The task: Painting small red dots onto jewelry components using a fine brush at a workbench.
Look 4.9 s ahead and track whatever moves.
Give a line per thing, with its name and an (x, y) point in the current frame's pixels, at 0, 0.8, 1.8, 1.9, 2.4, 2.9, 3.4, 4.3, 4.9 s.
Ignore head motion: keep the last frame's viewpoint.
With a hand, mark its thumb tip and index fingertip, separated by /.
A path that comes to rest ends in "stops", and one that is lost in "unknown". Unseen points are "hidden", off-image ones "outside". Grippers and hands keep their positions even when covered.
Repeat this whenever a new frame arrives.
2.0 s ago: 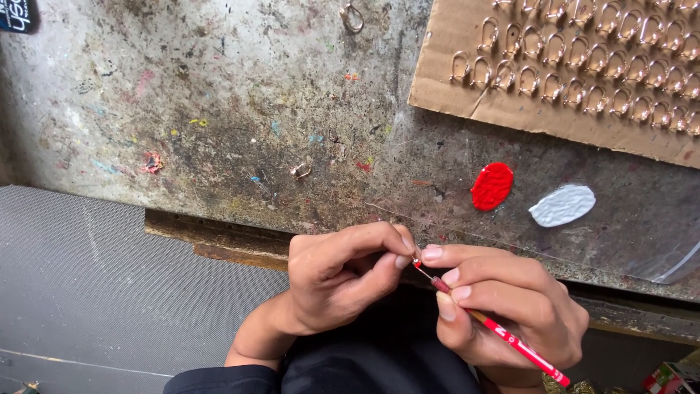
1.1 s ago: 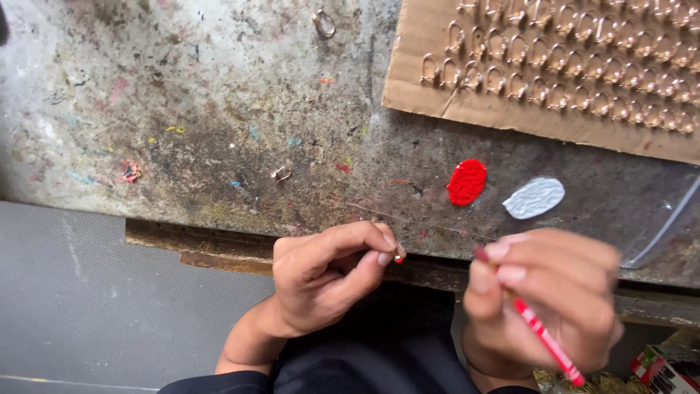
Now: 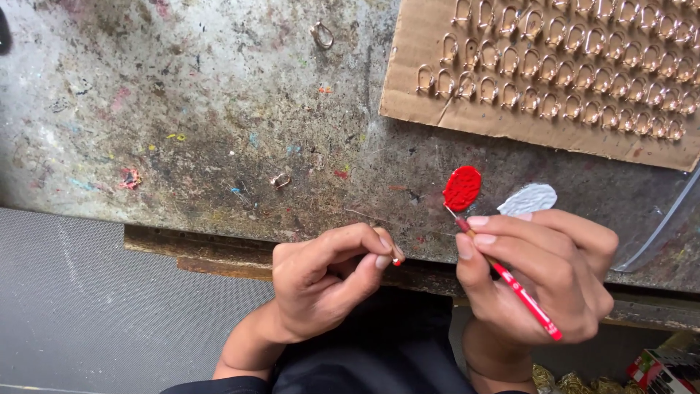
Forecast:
red fine-tipped brush: (504, 274) (474, 319) (472, 317) (471, 317) (473, 317) (471, 317) stops
right hand: (468, 228)/(482, 245) (421, 287)/(440, 286) stops

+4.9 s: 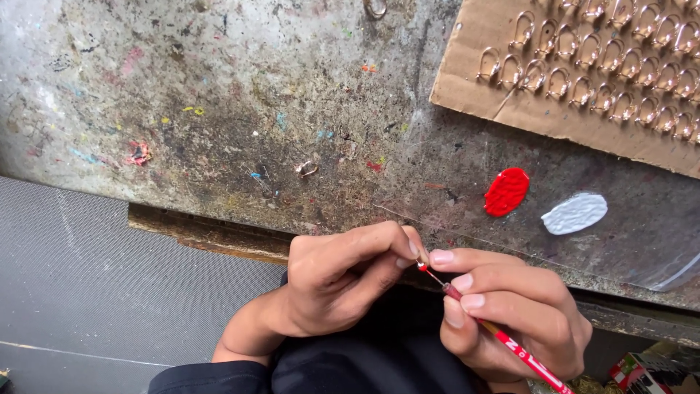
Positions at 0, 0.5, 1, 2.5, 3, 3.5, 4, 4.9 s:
red fine-tipped brush: (501, 335) (497, 335) (495, 334) (494, 336) (496, 335) (497, 336) (529, 391) (586, 382)
rose-gold earring hoop: (421, 264) (421, 262) (422, 261) (419, 260) (418, 261) (418, 262) (425, 267) outside
left hand: (403, 258)/(406, 253) (403, 256)/(408, 251) (403, 256)/(407, 252) (401, 256)/(403, 250) (400, 255)/(402, 252) (401, 255)/(403, 252) (410, 265)/(415, 261) outside
right hand: (448, 299)/(473, 301) (447, 299)/(471, 301) (446, 299)/(470, 296) (445, 298)/(469, 300) (447, 300)/(468, 300) (447, 300)/(470, 300) (491, 361)/(517, 362) (564, 350)/(576, 352)

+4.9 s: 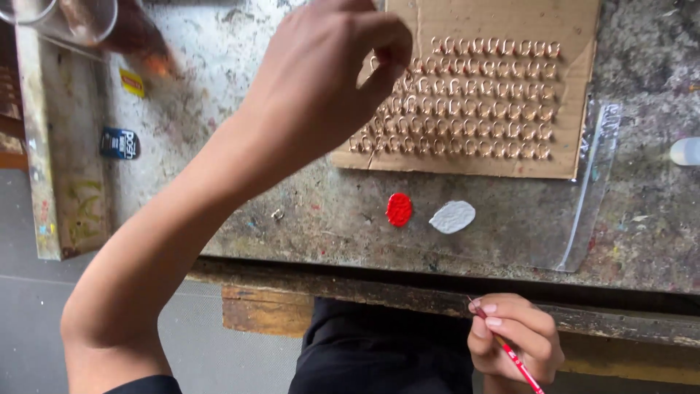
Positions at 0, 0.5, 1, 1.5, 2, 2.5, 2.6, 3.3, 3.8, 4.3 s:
red fine-tipped brush: (504, 345) (501, 339) (499, 337) (501, 338) (503, 343) (507, 346) (505, 339) (422, 253) (421, 243) (420, 243)
rose-gold earring hoop: (407, 72) (417, 46) (418, 45) (397, 47) (373, 50) (373, 50) (373, 50) (373, 50) hidden hidden
rose-gold earring hoop: (278, 214) (278, 214) (278, 214) (278, 214) (276, 215) (310, 249) (317, 257) (366, 307) (365, 296) (364, 292)
left hand: (385, 56)/(395, 72) (404, 24)/(416, 32) (402, 26)/(410, 33) (372, 28)/(375, 43) (277, 227)/(262, 213) (310, 287)/(322, 283) (360, 307)/(359, 297) (362, 314)/(353, 312) (346, 299)/(355, 300) (347, 285)/(348, 283)
right hand: (481, 320)/(494, 323) (480, 319)/(495, 320) (480, 317)/(492, 320) (481, 317)/(495, 323) (483, 315)/(496, 321) (486, 311)/(500, 320) (481, 306)/(502, 321) (405, 230)/(412, 243) (404, 224)/(414, 235) (402, 226)/(413, 234)

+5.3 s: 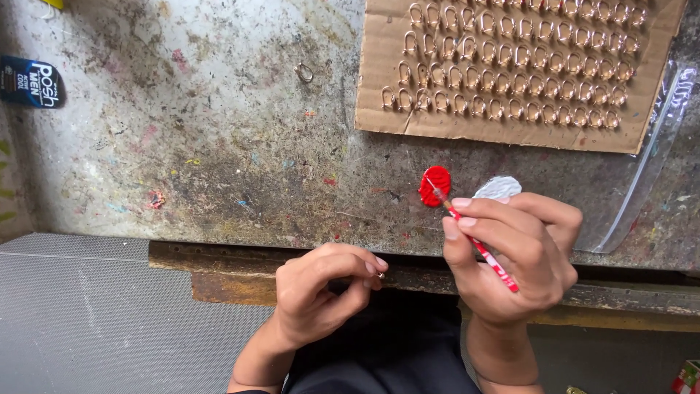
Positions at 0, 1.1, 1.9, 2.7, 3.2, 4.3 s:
red fine-tipped brush: (472, 235) (439, 294) (473, 258) (474, 255) (471, 254) (446, 291)
rose-gold earring hoop: (380, 275) (370, 246) stops
left hand: (370, 268)/(368, 272) (360, 247)/(357, 237) (366, 245)/(362, 238) stops
right hand: (453, 212)/(467, 228) (398, 268)/(415, 271) (450, 227)/(462, 245) (452, 229)/(463, 244) (450, 230)/(461, 243) (402, 268)/(418, 264)

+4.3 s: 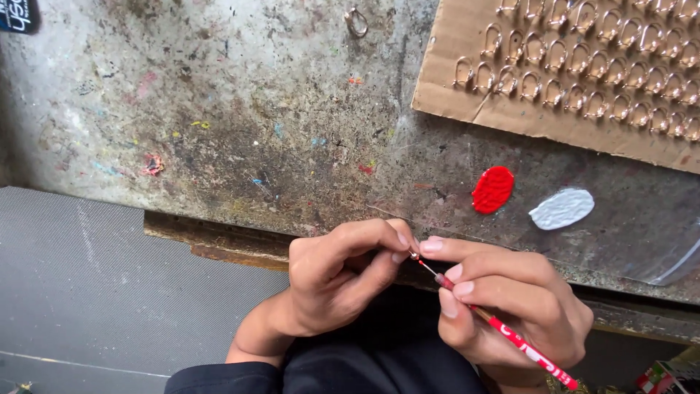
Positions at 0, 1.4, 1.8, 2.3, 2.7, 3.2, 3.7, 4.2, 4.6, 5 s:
red fine-tipped brush: (499, 325) (491, 319) (493, 319) (488, 322) stops
right hand: (444, 286)/(464, 285) (442, 286)/(459, 283) (442, 286)/(460, 282) (437, 290)/(457, 286) (439, 290)/(457, 286) (434, 291)/(456, 287) stops

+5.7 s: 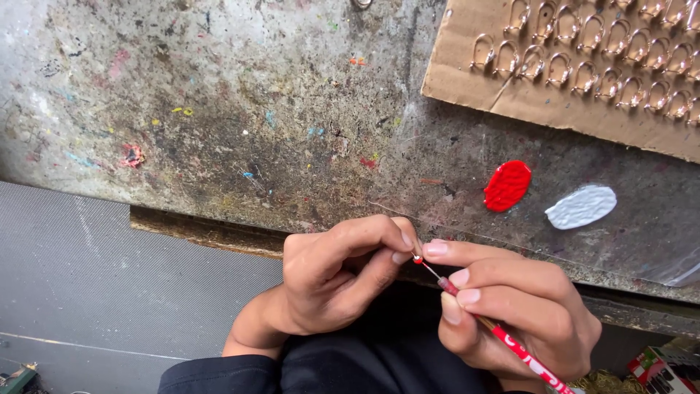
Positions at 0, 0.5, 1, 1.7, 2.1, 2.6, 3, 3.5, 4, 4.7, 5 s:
left hand: (400, 251)/(402, 240) (395, 251)/(397, 246) (392, 256)/(397, 252) (393, 255)/(398, 248) (398, 261)/(399, 257) (395, 264)/(403, 260) (396, 266)/(403, 258) (397, 263)/(405, 259) (398, 264)/(403, 258) stops
right hand: (443, 297)/(469, 294) (441, 296)/(468, 295) (444, 294)/(468, 293) (445, 294)/(470, 293) (451, 298)/(481, 298) (447, 298)/(477, 296) (450, 297)/(477, 297) (453, 297)/(480, 299) (454, 297)/(482, 296) (458, 301)/(486, 299) (449, 297)/(472, 297)

